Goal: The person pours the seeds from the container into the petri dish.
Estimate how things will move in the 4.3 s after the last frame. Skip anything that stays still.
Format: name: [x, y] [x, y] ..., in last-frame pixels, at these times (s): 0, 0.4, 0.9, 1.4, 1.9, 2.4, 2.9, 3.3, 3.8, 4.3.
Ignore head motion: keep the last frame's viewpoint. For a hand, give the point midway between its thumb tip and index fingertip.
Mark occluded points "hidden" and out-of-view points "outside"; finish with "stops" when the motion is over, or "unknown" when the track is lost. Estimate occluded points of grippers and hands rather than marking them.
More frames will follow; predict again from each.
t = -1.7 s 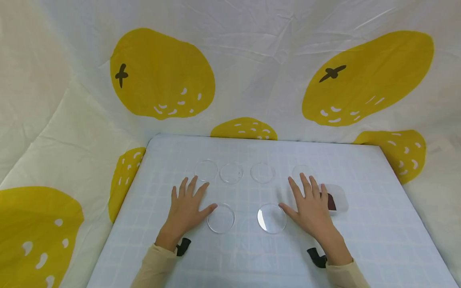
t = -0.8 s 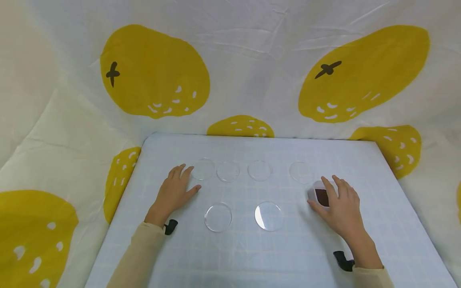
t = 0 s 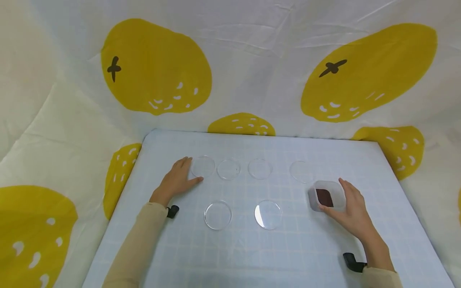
translucent plastic seed container: [327, 196] [327, 196] [327, 195] [327, 197] [326, 197] [324, 191] [316, 178] [306, 167] [292, 159] [276, 153]
left hand: [194, 169] [199, 167] [210, 167] unknown
right hand: [333, 194] [333, 197] [332, 196] [334, 197] [332, 198] [328, 191] [321, 178] [311, 168] [295, 159] [279, 152]

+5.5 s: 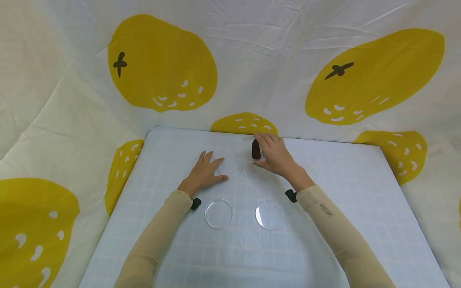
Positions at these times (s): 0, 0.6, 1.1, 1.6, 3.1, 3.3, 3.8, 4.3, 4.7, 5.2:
translucent plastic seed container: [254, 150] [246, 152] [243, 154] stops
right hand: [254, 150] [245, 153] [241, 155] [239, 155] stops

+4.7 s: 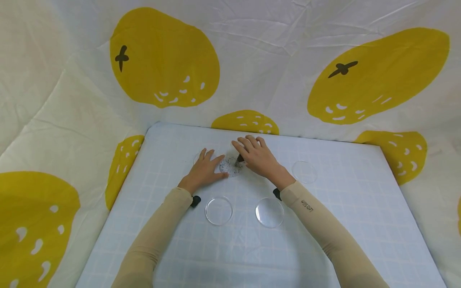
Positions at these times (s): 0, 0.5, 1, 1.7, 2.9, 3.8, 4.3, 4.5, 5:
translucent plastic seed container: [241, 154] [242, 154] [243, 153] [244, 152] [261, 153] [313, 167] [344, 176] [349, 180] [351, 183]
right hand: [237, 152] [238, 152] [239, 152] [241, 151] [261, 152] [318, 168] [352, 175] [356, 179] [359, 183]

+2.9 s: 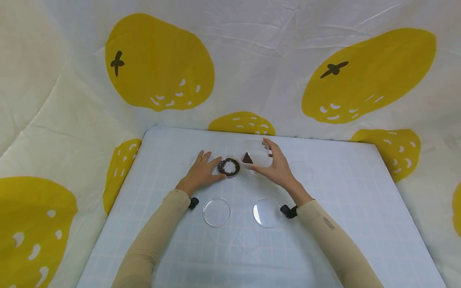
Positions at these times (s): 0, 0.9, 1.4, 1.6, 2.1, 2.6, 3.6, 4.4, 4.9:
translucent plastic seed container: [256, 154] [308, 167] [338, 175] [344, 178] [346, 181] stops
right hand: [256, 153] [313, 167] [347, 173] [351, 177] [354, 181] unknown

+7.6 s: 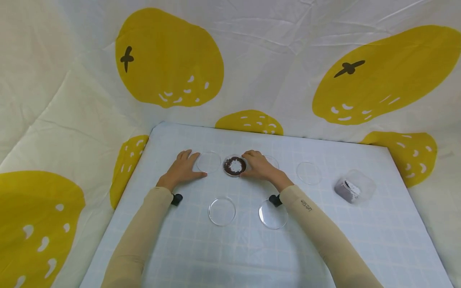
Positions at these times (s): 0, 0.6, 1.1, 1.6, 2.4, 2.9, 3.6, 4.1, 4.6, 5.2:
clear petri dish lid: [210, 162] [210, 162] [210, 162] [209, 163] [209, 162] [210, 160] [211, 158] [215, 158] [220, 159] [228, 161]
left hand: [200, 165] [202, 164] [204, 165] [204, 165] [206, 162] [210, 161] [216, 158] [221, 158] [224, 158] [230, 160]

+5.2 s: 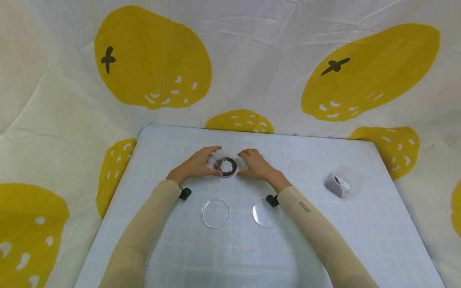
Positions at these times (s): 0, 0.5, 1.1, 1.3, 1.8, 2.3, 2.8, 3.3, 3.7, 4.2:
clear petri dish lid: [219, 162] [223, 164] [227, 165] stops
left hand: [221, 161] [225, 163] [232, 167] [232, 168] [232, 169] [232, 169] [236, 170] [245, 176] [251, 175] [258, 169]
right hand: [237, 165] [241, 165] [250, 165] [251, 166] unknown

